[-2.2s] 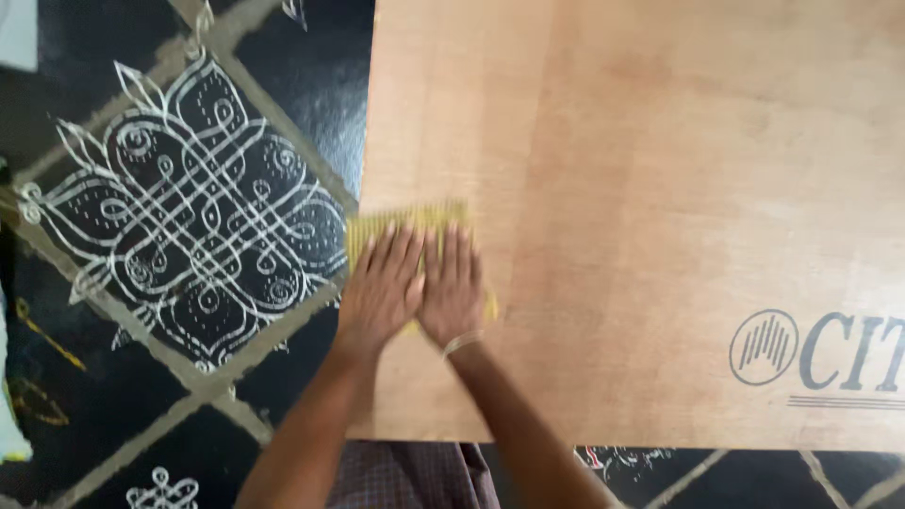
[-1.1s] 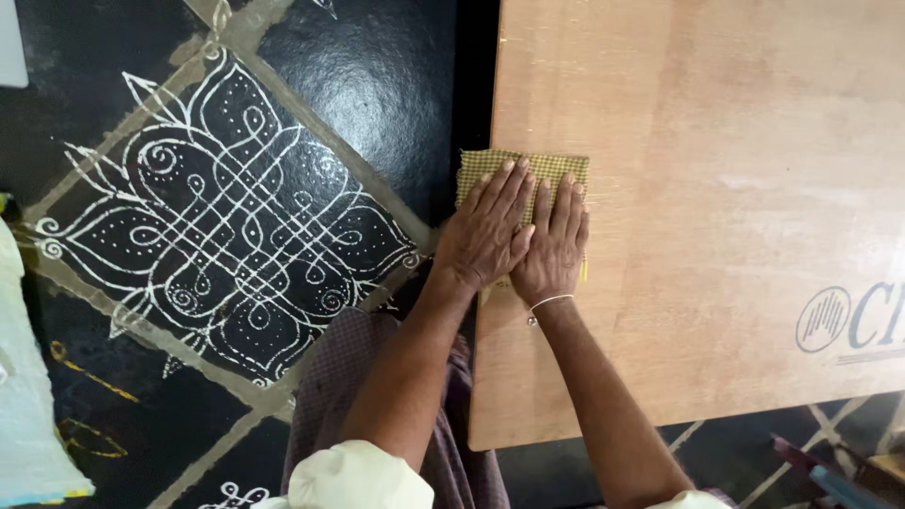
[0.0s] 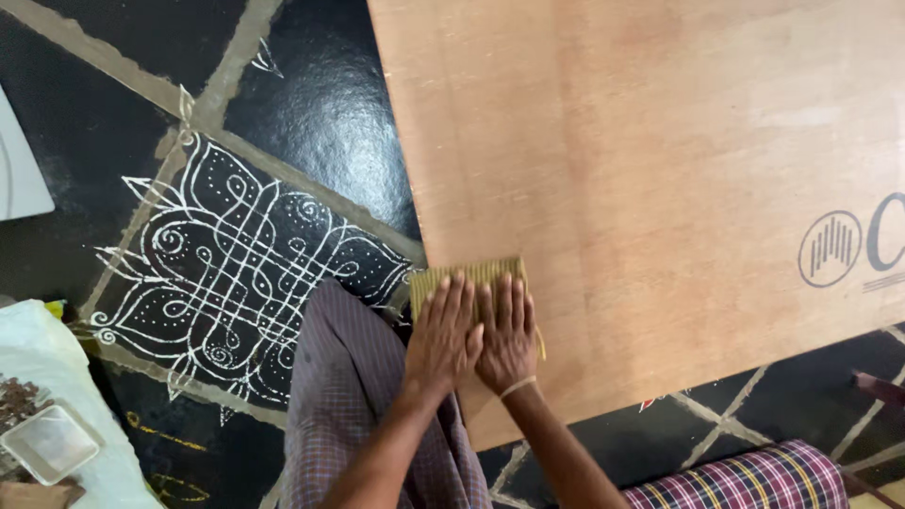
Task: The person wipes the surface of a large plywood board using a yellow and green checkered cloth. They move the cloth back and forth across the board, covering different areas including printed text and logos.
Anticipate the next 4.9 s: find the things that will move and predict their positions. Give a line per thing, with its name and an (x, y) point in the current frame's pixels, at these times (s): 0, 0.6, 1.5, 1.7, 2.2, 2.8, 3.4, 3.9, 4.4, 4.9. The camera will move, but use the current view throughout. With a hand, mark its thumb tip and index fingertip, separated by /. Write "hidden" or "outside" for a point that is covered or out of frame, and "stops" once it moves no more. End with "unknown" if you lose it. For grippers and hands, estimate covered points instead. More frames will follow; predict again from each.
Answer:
yellow and green checkered cloth: (471, 311) (429, 114) (419, 120) (418, 66) outside (436, 16) outside outside outside outside
left hand: (479, 328)/(465, 285) (441, 128)/(432, 74) (429, 136)/(422, 81) (432, 78)/(423, 16) outside (445, 34)/outside outside outside outside outside
right hand: (475, 328)/(489, 286) (437, 134)/(457, 86) (423, 144)/(449, 97) (427, 85)/(448, 33) outside (431, 36)/outside outside outside outside outside

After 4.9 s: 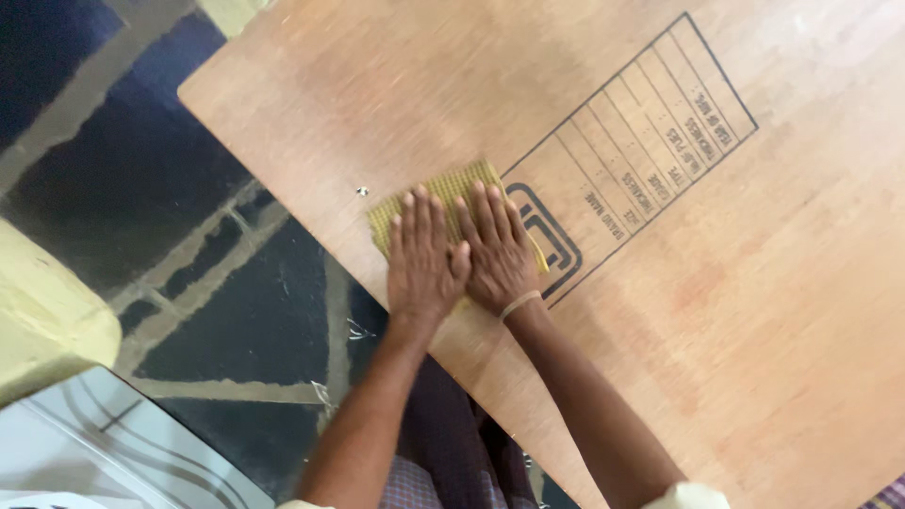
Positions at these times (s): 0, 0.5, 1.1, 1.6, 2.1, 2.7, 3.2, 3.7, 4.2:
yellow and green checkered cloth: (452, 238) (523, 325) (574, 233) (583, 337) (671, 241) (539, 237) (605, 71) (488, 69) outside
left hand: (463, 241)/(431, 195) (530, 336)/(518, 284) (583, 244)/(580, 189) (589, 352)/(596, 303) (675, 255)/(689, 201) (544, 250)/(547, 197) (609, 79)/(616, 21) (480, 78)/(483, 28) outside
right hand: (453, 244)/(462, 195) (519, 334)/(542, 295) (576, 242)/(603, 205) (575, 346)/(611, 318) (661, 252)/(699, 220) (536, 244)/(571, 209) (605, 83)/(632, 41) (483, 82)/(506, 33) outside

